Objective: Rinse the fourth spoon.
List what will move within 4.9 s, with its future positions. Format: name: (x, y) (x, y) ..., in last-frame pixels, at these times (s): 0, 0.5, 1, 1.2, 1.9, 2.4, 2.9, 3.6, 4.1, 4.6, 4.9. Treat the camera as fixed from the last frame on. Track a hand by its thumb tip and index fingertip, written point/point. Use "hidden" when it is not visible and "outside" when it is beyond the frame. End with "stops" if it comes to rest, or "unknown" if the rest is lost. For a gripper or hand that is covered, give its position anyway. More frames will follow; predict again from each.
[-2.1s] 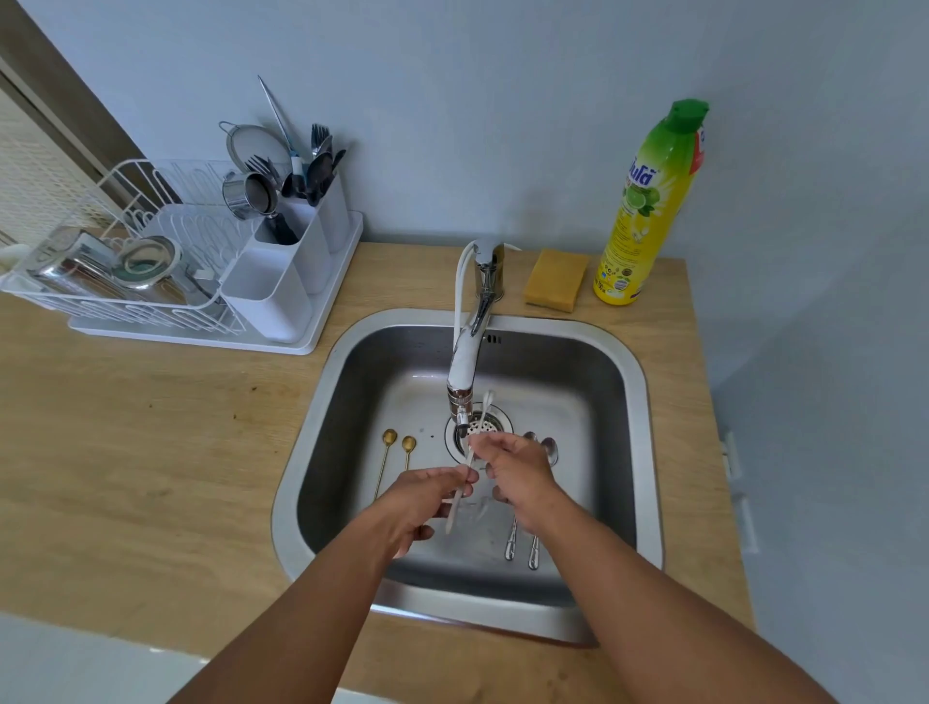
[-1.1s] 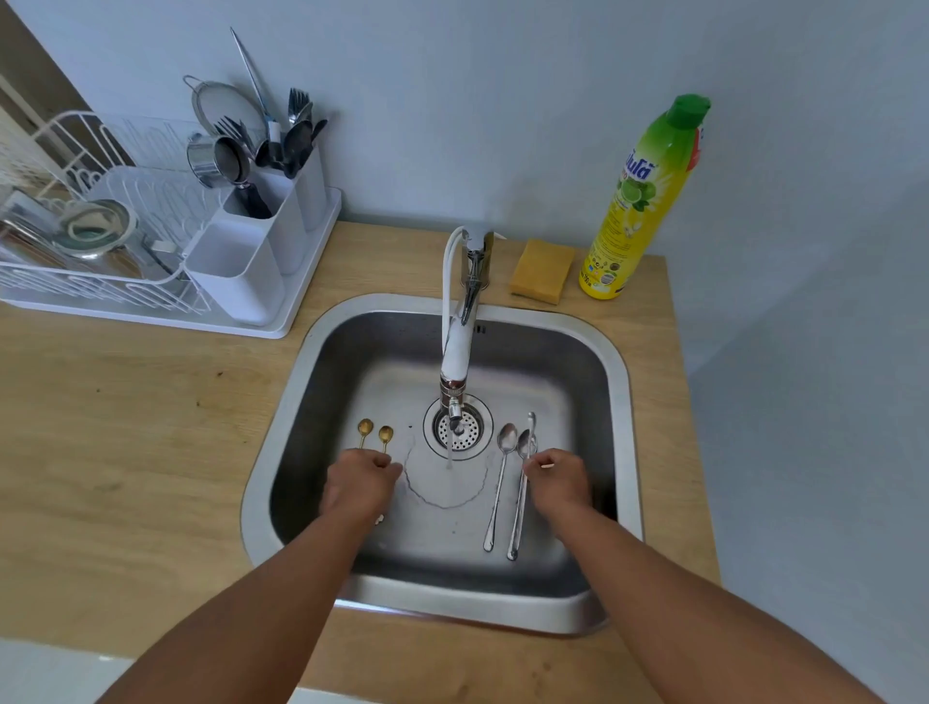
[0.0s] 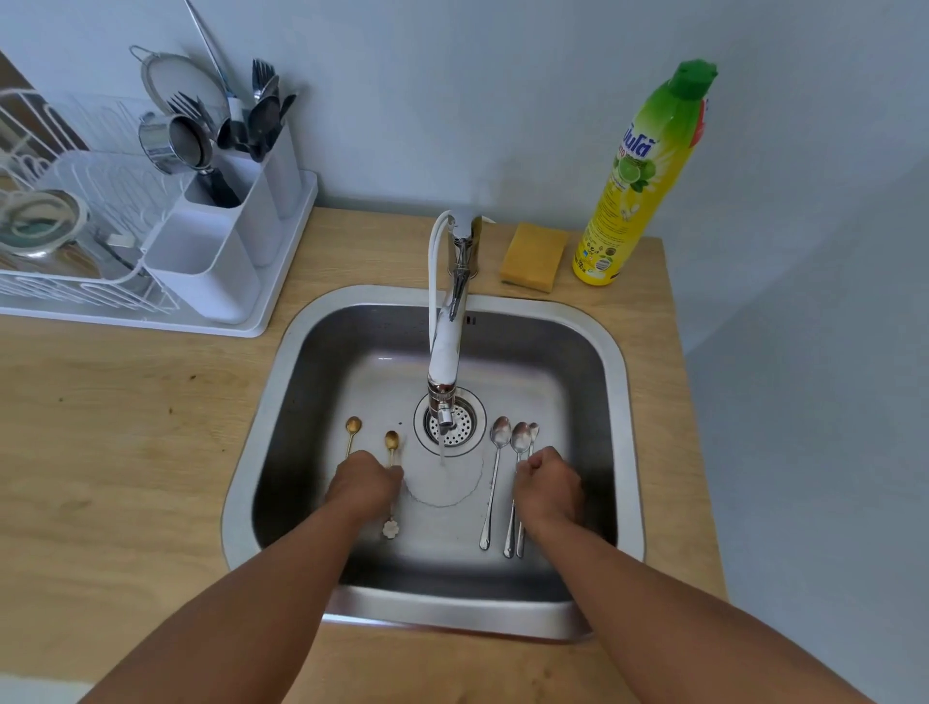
gold spoon with flower end: (392, 485) (450, 493) (461, 498) (462, 502) (475, 499) (468, 472) (461, 465) (455, 492) (463, 491) (464, 490) (452, 488)
left hand: (395, 467)/(382, 481) (447, 480)/(448, 499) (443, 450)/(439, 447) (454, 446)/(448, 444) (458, 427)/(456, 439) (444, 438)/(453, 448) (432, 433)/(441, 437) (454, 412)/(453, 438) (459, 443)/(454, 443) (434, 424)/(445, 435) (444, 415)/(443, 430)
right hand: (527, 460)/(528, 469) (452, 460)/(451, 467) (449, 461)/(447, 474) (447, 462)/(447, 482) (459, 457)/(464, 477) (462, 451)/(462, 458) (459, 442)/(458, 451) (447, 454)/(456, 473) (449, 451)/(459, 473) (450, 448)/(456, 465) (443, 450)/(446, 464)

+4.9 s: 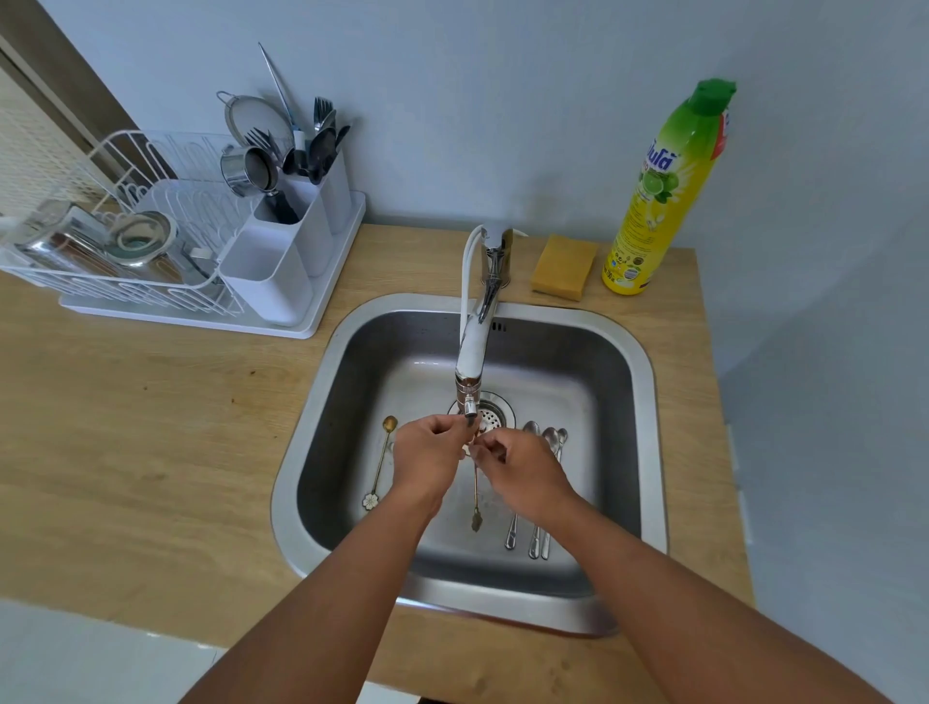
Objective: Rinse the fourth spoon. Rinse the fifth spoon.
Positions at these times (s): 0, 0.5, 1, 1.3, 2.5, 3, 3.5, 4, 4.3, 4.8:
gold spoon with flower end: (476, 478) (474, 453) (455, 467) (466, 442) (468, 447) (491, 460) (557, 475) (563, 491) stops
gold spoon with flower end: (380, 463) (380, 463) (380, 463) (380, 463) (380, 463) (380, 463) (380, 463) (381, 470) (387, 478) (435, 476)
left hand: (472, 413)/(471, 427) (474, 445)/(481, 455) (463, 442)/(468, 459) (459, 447)/(465, 468) (462, 446)/(464, 451) (481, 479)/(486, 491) (386, 455)/(387, 466) (379, 475)/(372, 478) (384, 481)/(379, 490) (436, 479)/(430, 494)
right hand: (471, 447)/(473, 460) (479, 423)/(471, 432) (468, 431)/(460, 444) (482, 417)/(474, 427) (469, 432)/(462, 442) (493, 449)/(489, 456) (564, 476)/(562, 483) (563, 497)/(568, 496) (569, 498)/(571, 497) (565, 490)/(566, 496)

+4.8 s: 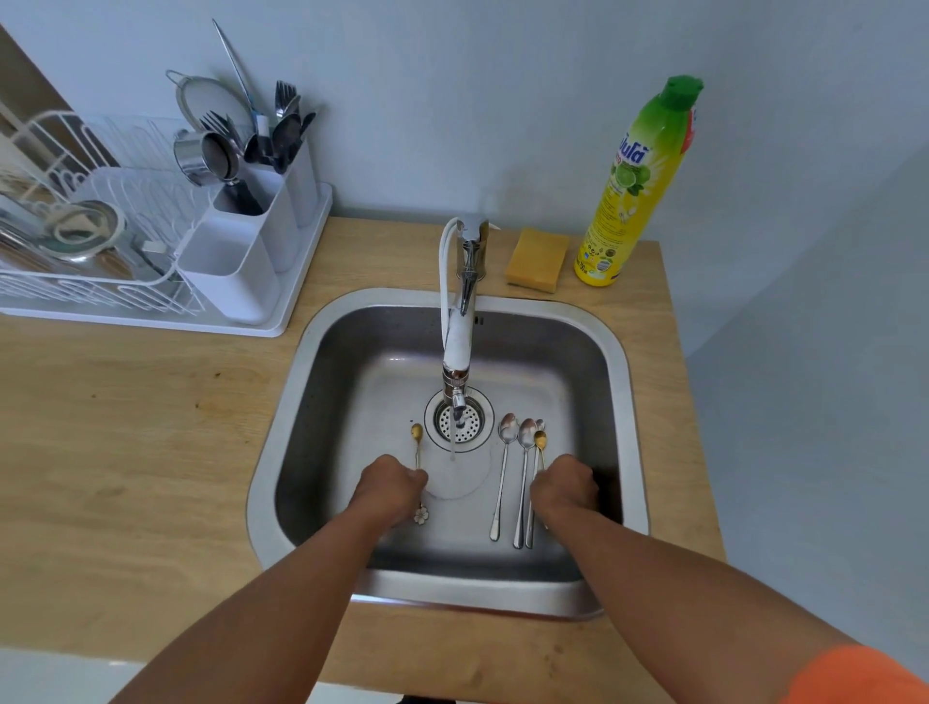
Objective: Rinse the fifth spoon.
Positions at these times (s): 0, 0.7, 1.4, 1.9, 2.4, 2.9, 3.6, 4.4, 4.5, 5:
gold spoon with flower end: (418, 473) (444, 473) (473, 481) (483, 481) (479, 476) (478, 478) (475, 475) (473, 461) (467, 466) (468, 478)
left hand: (418, 476)/(412, 492) (439, 475)/(440, 500) (438, 436)/(436, 449) (463, 421)/(462, 435) (458, 439)/(457, 430) (435, 424)/(455, 429) (451, 422)/(463, 424) (456, 429)/(456, 420) (457, 431)/(455, 420) (465, 425)/(462, 426)
right hand: (546, 479)/(547, 484) (506, 446)/(507, 460) (464, 453)/(461, 460) (462, 452)/(463, 462) (463, 447)/(467, 462) (463, 445)/(461, 458) (461, 445)/(475, 468) (464, 434)/(462, 449) (461, 439)/(457, 454) (460, 448)/(455, 461)

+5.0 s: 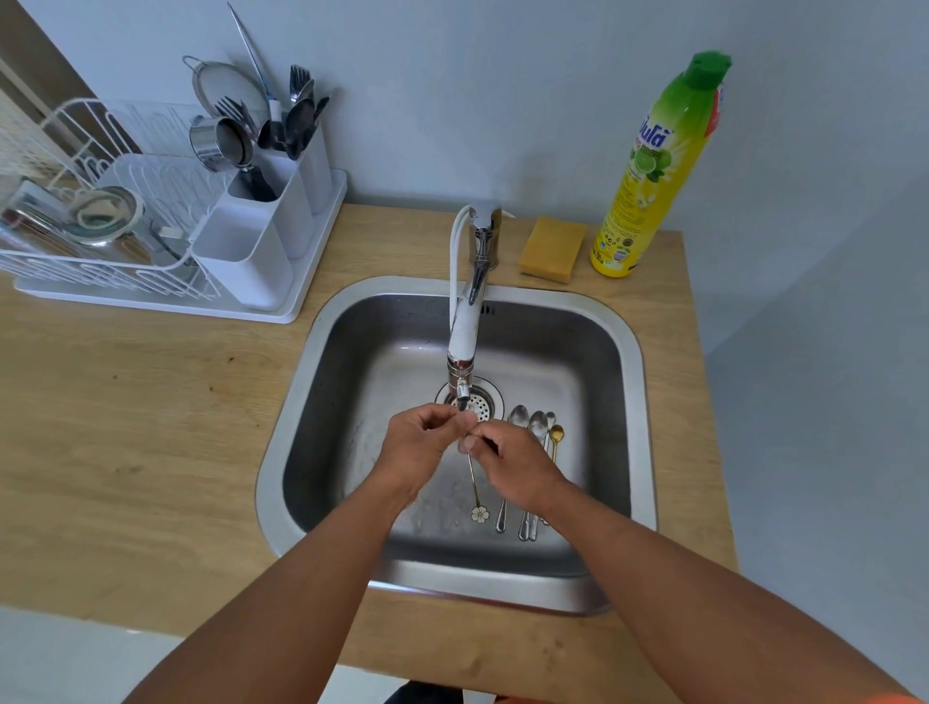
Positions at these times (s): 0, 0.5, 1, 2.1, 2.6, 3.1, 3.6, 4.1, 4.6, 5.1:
gold spoon with flower end: (472, 469) (478, 468) (481, 468) (469, 450) (459, 456) (460, 438) (464, 437) (463, 461) (466, 446) (466, 438)
left hand: (472, 415)/(469, 417) (468, 428)/(474, 421) (455, 411)/(467, 420) (463, 438)/(481, 452) (465, 433)/(470, 443) (453, 439)/(468, 455) (464, 449)/(467, 460) (467, 401)/(465, 411) (464, 416)/(469, 427) (475, 438)/(471, 447)
right hand: (467, 438)/(461, 452) (471, 432)/(467, 451) (470, 441)/(475, 459) (475, 417)/(458, 426) (463, 415)/(453, 418) (466, 395)/(463, 404) (470, 403)/(459, 416) (464, 433)/(451, 446) (465, 438)/(460, 456) (464, 410)/(462, 415)

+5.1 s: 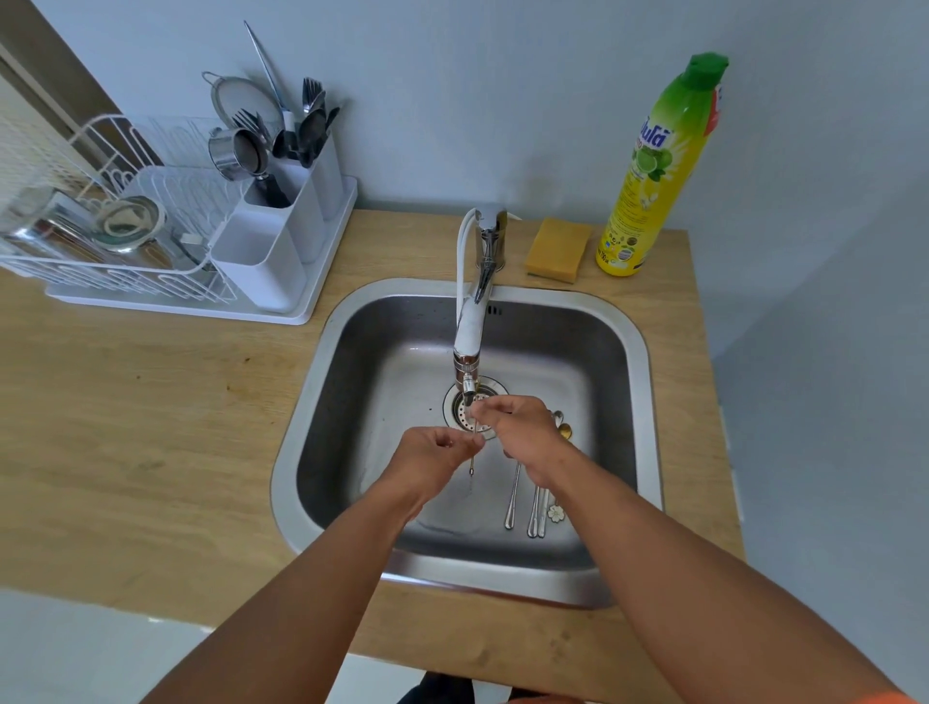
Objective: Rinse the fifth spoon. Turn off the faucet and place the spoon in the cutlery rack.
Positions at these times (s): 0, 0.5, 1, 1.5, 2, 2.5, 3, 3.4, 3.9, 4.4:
gold spoon with flower end: (473, 434) (485, 457) (564, 463) (571, 483) (568, 479) stops
left hand: (482, 435)/(479, 444) (493, 480)/(492, 487) (466, 491)/(457, 487) (422, 478)/(416, 480) (403, 395)/(400, 407) (450, 203)/(479, 174) (443, 278)/(474, 246) (457, 421)/(450, 426) (524, 454)/(501, 452) (511, 470)/(502, 474)
right hand: (471, 407)/(469, 412) (478, 435)/(478, 442) (566, 452)/(567, 456) (581, 461)/(578, 461) (580, 465)/(573, 463) (579, 470)/(570, 467) (562, 479)/(554, 471) (542, 468)/(546, 469) (547, 462)/(554, 464) (545, 454)/(551, 459)

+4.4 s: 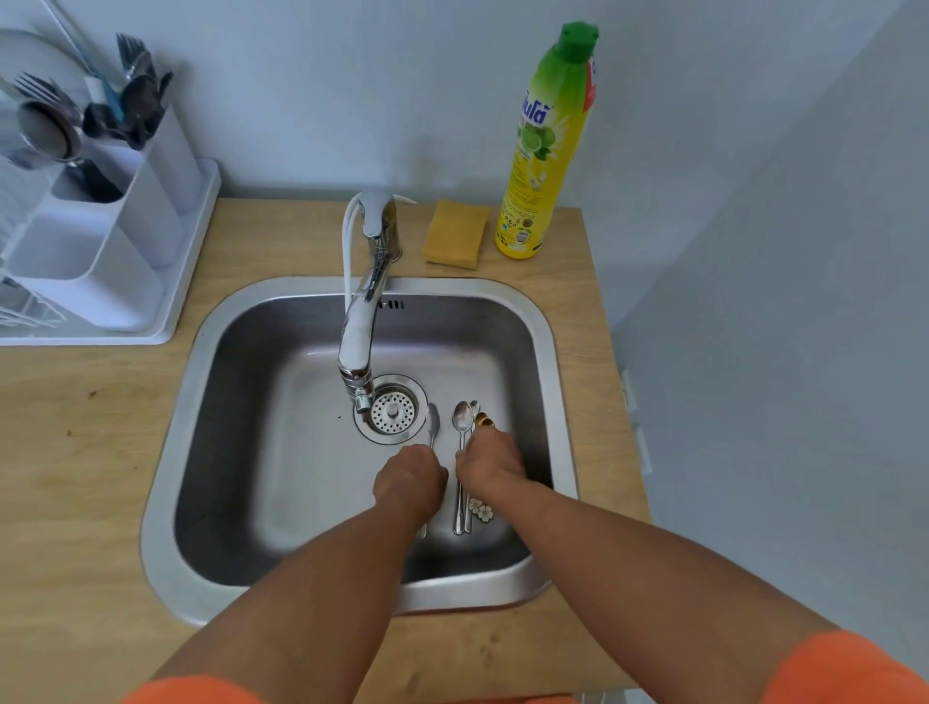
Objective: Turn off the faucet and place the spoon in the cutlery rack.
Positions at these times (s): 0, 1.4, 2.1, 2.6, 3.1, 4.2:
long silver spoon: (428, 473) outside (15, 228) (4, 258) outside (64, 274)
long silver spoon: (460, 467) (344, 471) (144, 213) (43, 110) (82, 238) (57, 221)
left hand: (432, 469)/(424, 475) outside (41, 247)/(40, 248) (32, 266)/(51, 280) (54, 290)/(8, 291) (307, 409)/(305, 414)
right hand: (464, 448)/(471, 452) (348, 469)/(349, 484) (126, 234)/(137, 244) (31, 128)/(42, 138) (74, 250)/(72, 261) (418, 483)/(422, 486)

